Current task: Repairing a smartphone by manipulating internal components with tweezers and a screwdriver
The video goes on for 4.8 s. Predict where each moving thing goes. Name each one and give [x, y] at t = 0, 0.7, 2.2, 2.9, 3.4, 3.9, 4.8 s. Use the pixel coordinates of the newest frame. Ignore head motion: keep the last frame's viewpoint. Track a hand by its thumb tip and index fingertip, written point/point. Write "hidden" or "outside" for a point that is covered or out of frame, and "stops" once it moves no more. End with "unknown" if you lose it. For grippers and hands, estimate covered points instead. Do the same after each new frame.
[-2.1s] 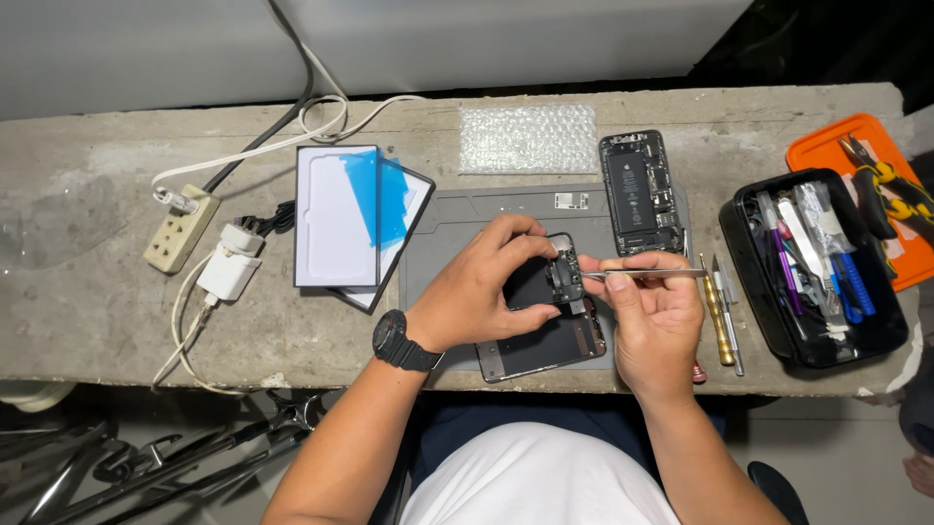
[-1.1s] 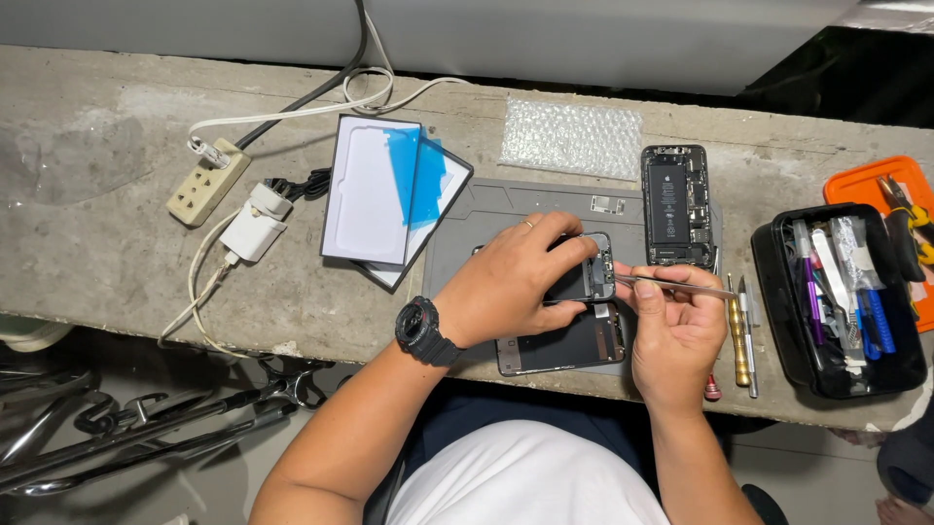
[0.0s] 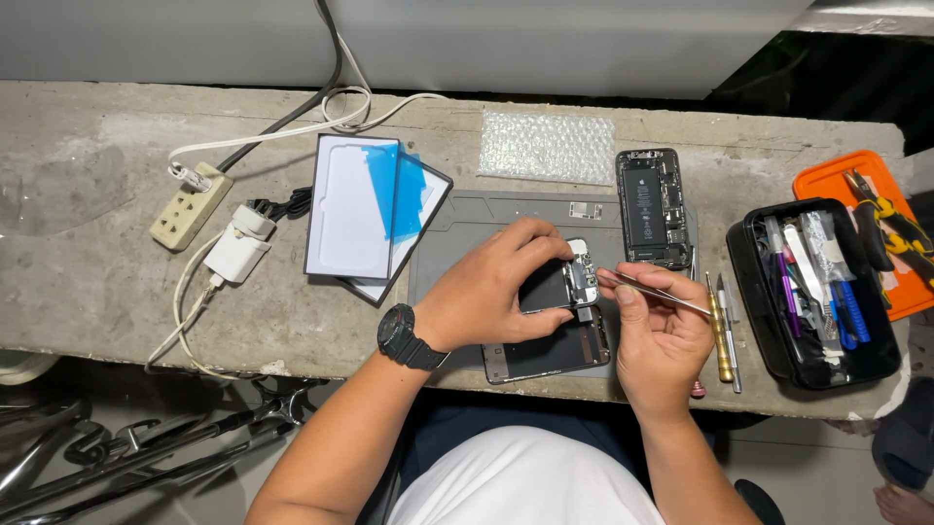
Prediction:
metal tweezers: [657, 293] [656, 297] [664, 297] [672, 305] stops

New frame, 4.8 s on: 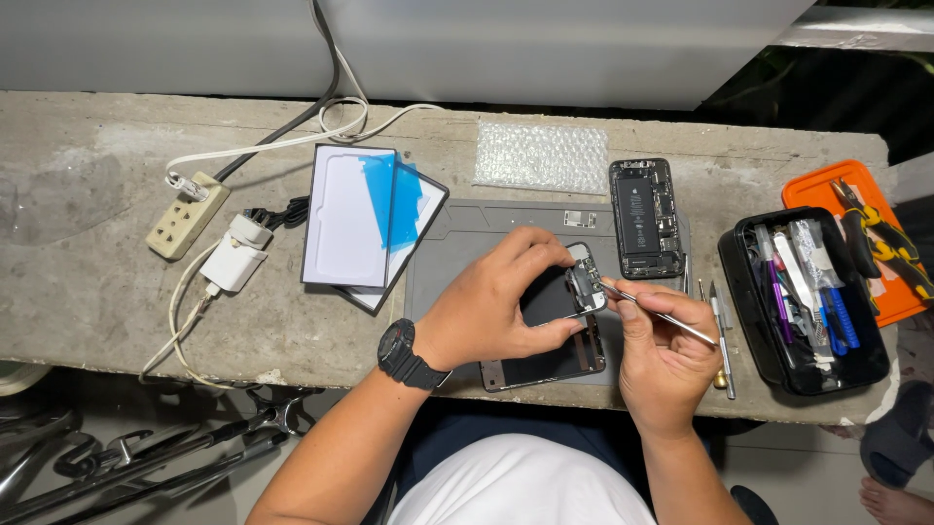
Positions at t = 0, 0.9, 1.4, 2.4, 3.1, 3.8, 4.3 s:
right hand: [625, 299]/[643, 302] [629, 301]/[648, 301] [647, 302]/[670, 297] [627, 303]/[644, 299] stops

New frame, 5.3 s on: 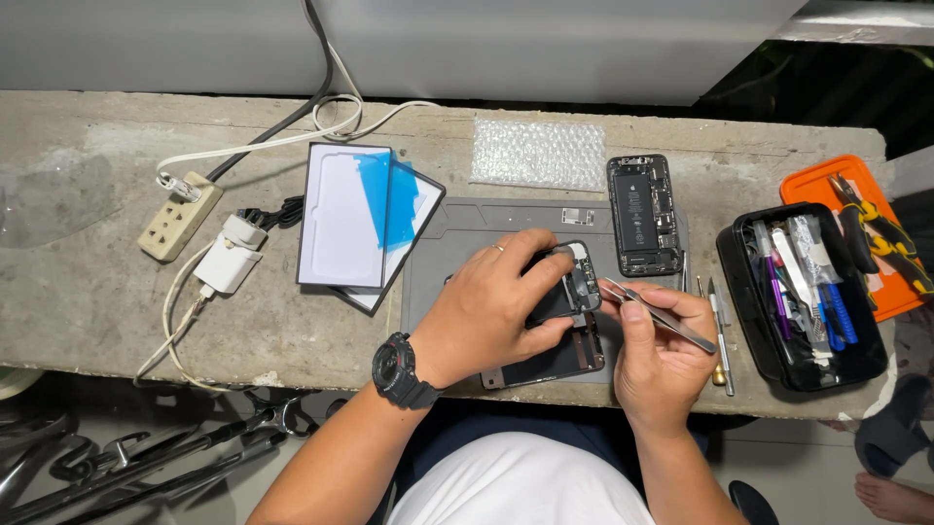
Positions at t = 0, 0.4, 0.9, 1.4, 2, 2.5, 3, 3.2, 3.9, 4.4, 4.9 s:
metal tweezers: [660, 316] [656, 314] [652, 314] [652, 315] [649, 324] [646, 323] [645, 309] [646, 312] [667, 306] [650, 320] [608, 335]
right hand: [631, 302]/[647, 298] [627, 300]/[644, 296] [623, 301]/[637, 295] [619, 302]/[634, 296] [615, 307]/[630, 301] [612, 308]/[632, 306] [619, 303]/[634, 297] [619, 305]/[635, 298] [642, 299]/[658, 289] [613, 311]/[635, 306] [580, 319]/[595, 325]

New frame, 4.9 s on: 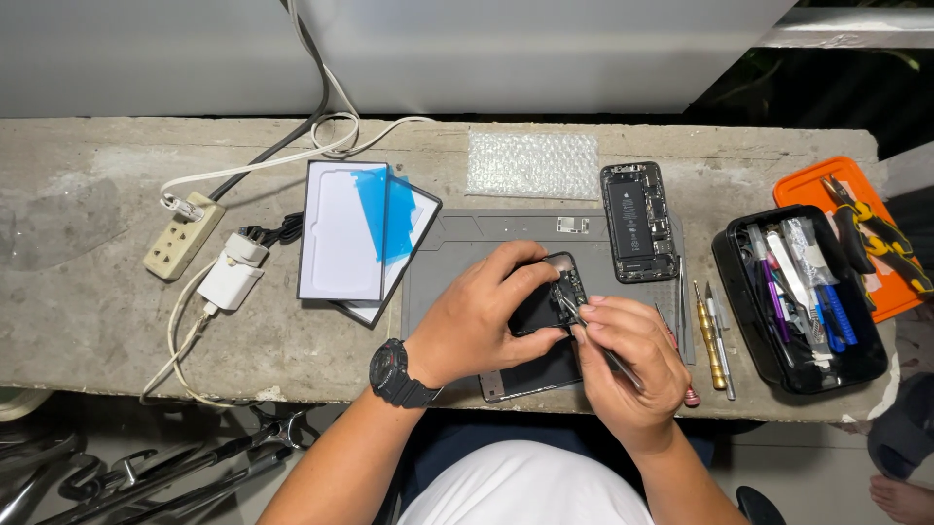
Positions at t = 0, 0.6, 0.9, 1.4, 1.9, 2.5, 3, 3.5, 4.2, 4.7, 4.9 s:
black phone display assembly with earpiece components: [541, 303] [541, 305] [541, 305] [529, 301] [514, 297] [508, 298] [505, 296] [503, 297] [522, 296] [530, 307] [531, 310]
metal tweezers: [604, 341] [601, 340] [612, 334] [656, 302] [603, 283] [595, 281] [596, 280] [599, 281] [632, 299] [634, 310] [634, 314]
left hand: [559, 328]/[559, 270] [559, 327]/[558, 275] [559, 330]/[557, 274] [540, 326]/[544, 273] [521, 323]/[525, 270] [514, 323]/[515, 270] [512, 324]/[511, 271] [507, 324]/[507, 272] [531, 322]/[537, 266] [545, 335]/[549, 279] [547, 340]/[551, 282]
right hand: [576, 326]/[590, 332] [578, 323]/[588, 331] [587, 323]/[602, 323] [624, 295]/[647, 294] [584, 272]/[588, 274] [577, 271]/[582, 272] [577, 271]/[583, 272] [580, 270]/[587, 270] [610, 301]/[625, 290] [608, 307]/[624, 303] [607, 310]/[621, 306]

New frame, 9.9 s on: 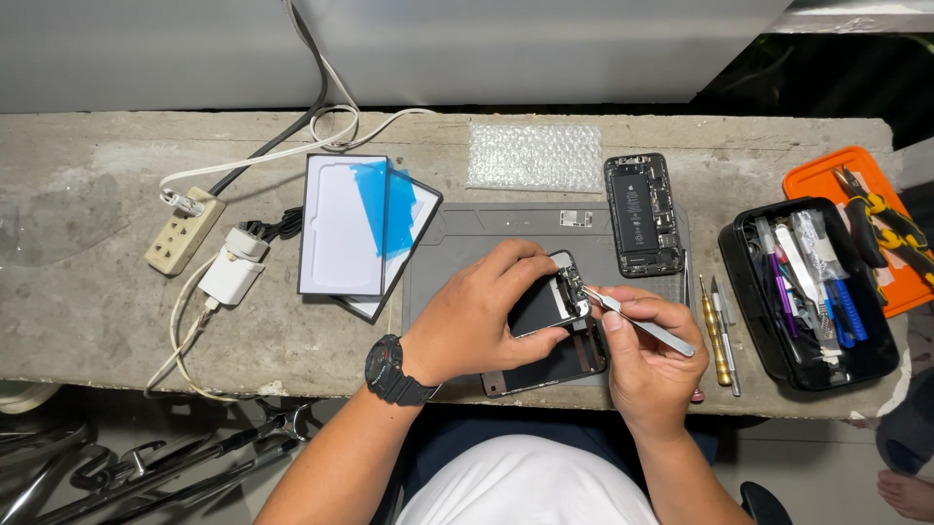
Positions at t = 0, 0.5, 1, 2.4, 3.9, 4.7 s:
metal tweezers: [639, 321] [639, 320] [644, 319] [656, 308] [644, 321] [651, 300]
right hand: [611, 314]/[626, 313] [610, 315]/[624, 313] [617, 313]/[629, 306] [630, 303]/[642, 293] [615, 319]/[625, 310] [621, 304]/[641, 291]

